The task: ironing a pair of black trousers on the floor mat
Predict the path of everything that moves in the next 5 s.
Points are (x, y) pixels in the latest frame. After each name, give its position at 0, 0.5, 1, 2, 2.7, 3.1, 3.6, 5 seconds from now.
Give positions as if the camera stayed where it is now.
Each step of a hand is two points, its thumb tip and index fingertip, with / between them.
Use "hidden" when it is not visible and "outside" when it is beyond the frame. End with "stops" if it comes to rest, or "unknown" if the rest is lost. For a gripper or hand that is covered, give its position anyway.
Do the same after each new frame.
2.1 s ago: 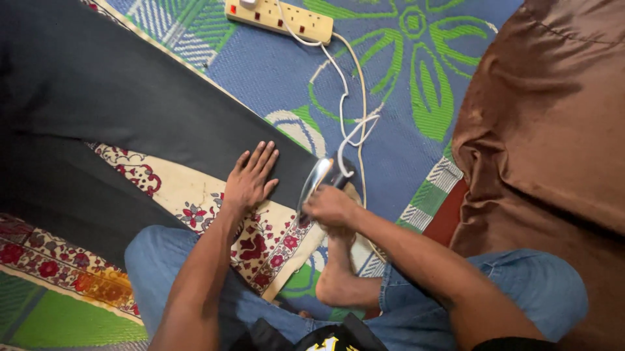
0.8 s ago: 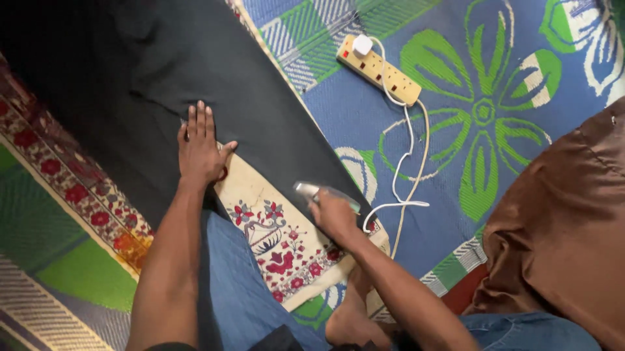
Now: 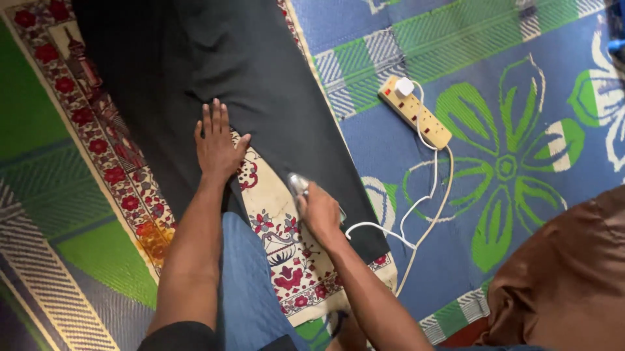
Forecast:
black and silver corded iron: (314, 199) (300, 175) (287, 154) (292, 165) (330, 176) (333, 142) (317, 99) outside
left hand: (248, 137)/(222, 107) (242, 134)/(217, 105) (241, 134)/(214, 105) (236, 134)/(213, 105) (291, 140)/(281, 108) (296, 139)/(283, 109) (288, 123)/(269, 92) (237, 86)/(213, 56)
right hand: (299, 197)/(308, 193) (283, 172)/(292, 166) (273, 148)/(279, 142) (280, 163)/(284, 154) (324, 169)/(334, 165) (327, 127)/(339, 121) (307, 85)/(316, 75) outside

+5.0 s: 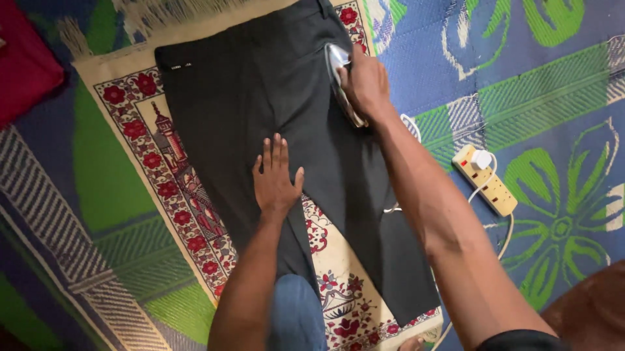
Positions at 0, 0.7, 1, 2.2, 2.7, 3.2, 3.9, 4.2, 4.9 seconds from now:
black and silver corded iron: (348, 85) (308, 75) (316, 47) (296, 72) (291, 73) (275, 68) (293, 107) (301, 124) (315, 152)
left hand: (300, 169)/(282, 140) (299, 171)/(280, 140) (298, 169)/(280, 139) (248, 55)/(239, 16) (243, 59)/(234, 20) (239, 61)/(232, 24) (238, 59)/(232, 23) (239, 57)/(235, 22) (278, 118)/(272, 84)
right hand: (337, 72)/(351, 62) (308, 64)/(312, 47) (307, 29)/(319, 16) (280, 58)/(288, 43) (279, 60)/(293, 48) (265, 59)/(272, 50) (286, 97)/(291, 90) (291, 112)/(298, 103) (305, 144)/(314, 134)

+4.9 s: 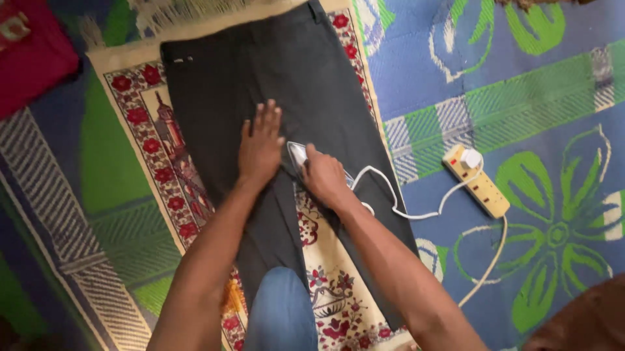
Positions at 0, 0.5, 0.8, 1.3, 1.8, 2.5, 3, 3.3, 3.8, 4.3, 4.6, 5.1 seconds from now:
black and silver corded iron: (316, 170) (474, 170) (388, 180) (392, 204) (356, 211) (398, 218) (564, 229) (571, 247) (361, 223) (359, 220) (352, 221) (343, 213)
left hand: (282, 139)/(277, 108) (278, 160)/(277, 132) (280, 164)/(274, 136) (268, 141)/(253, 124) (256, 136)/(254, 134) (254, 136)/(250, 135) (351, 187)/(351, 161) (460, 276)/(458, 255) (464, 325)/(449, 285) (329, 201)/(323, 182) (295, 168)/(281, 137) (280, 164)/(266, 136)
right hand: (307, 162)/(315, 152) (468, 165)/(484, 170) (382, 185)/(390, 168) (382, 199)/(392, 192) (349, 204)/(359, 199) (402, 205)/(413, 200) outside/(595, 256) outside/(606, 272) (355, 216)/(367, 209) (352, 215)/(356, 209) (343, 221)/(345, 214) (332, 212)/(337, 202)

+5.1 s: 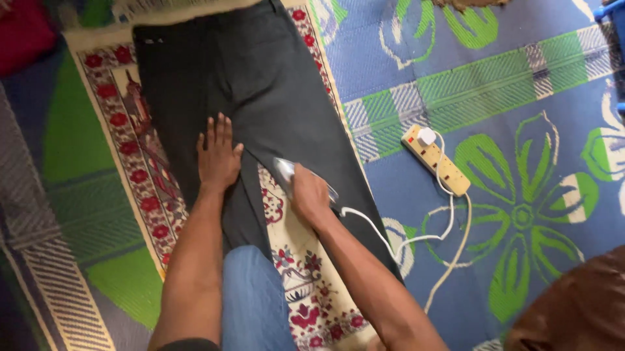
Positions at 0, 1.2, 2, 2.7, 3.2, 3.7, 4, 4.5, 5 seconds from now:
black and silver corded iron: (303, 185) (262, 150) (306, 197) (432, 275) (428, 179) (424, 171) (416, 164) stops
left hand: (242, 146)/(228, 119) (234, 146)/(218, 120) (231, 145)/(218, 118) (248, 143)/(235, 115) (360, 221)/(350, 193) (365, 220)/(353, 191) (371, 223)/(354, 191) (371, 226)/(354, 195) (367, 227)/(351, 194)
right hand: (291, 185)/(296, 175) (251, 144)/(256, 135) (302, 194)/(308, 184) (426, 273)/(430, 260) (437, 193)/(449, 185) (433, 187)/(443, 177) (443, 212)/(457, 198) (390, 277)/(402, 256) (379, 294)/(400, 268)

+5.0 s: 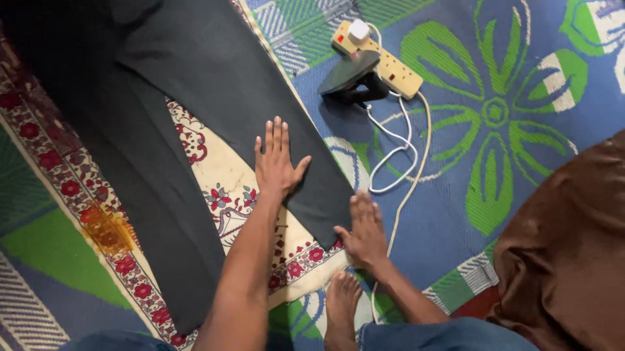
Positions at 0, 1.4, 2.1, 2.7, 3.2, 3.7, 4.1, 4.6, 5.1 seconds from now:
black trousers: (142, 76) (125, 71) (111, 62) (105, 55) (112, 50) (118, 53) (135, 59) (119, 48) (119, 48)
left hand: (310, 157)/(284, 124) (245, 276)/(235, 259) (220, 270)/(215, 263) (129, 99)/(97, 86) (106, 56)/(69, 48) (93, 32)/(84, 37) (127, 31)/(118, 27) (162, 133)/(124, 108) (176, 252)/(175, 227)
right hand: (336, 227)/(355, 196) (354, 196)/(357, 194) (356, 191)/(357, 190) (259, 211)/(254, 196) (276, 202)/(268, 182) (283, 203)/(274, 184) (284, 203)/(275, 184) (285, 205)/(276, 185) (290, 206)/(276, 180)

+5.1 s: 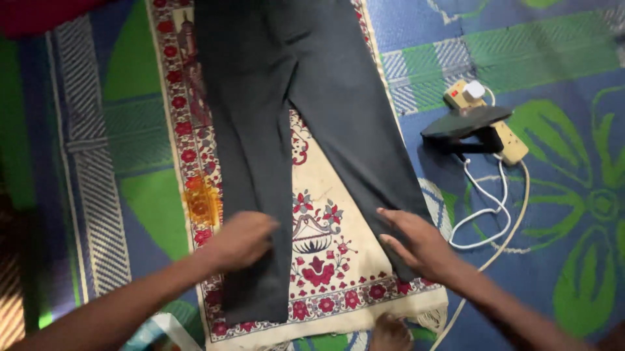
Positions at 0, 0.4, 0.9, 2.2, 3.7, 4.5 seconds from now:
black trousers: (291, 80) (291, 80) (283, 81) (276, 80) (296, 84) (295, 83)
left hand: (269, 246)/(276, 224) (216, 169)/(208, 169) (222, 165)/(215, 169) (220, 286)/(218, 282) (219, 195)/(202, 171) (219, 198)/(200, 174)
right hand: (384, 240)/(380, 212) (306, 182)/(311, 171) (283, 154)/(294, 154) (261, 274)/(272, 281) (290, 106)/(296, 104) (296, 96)/(299, 89)

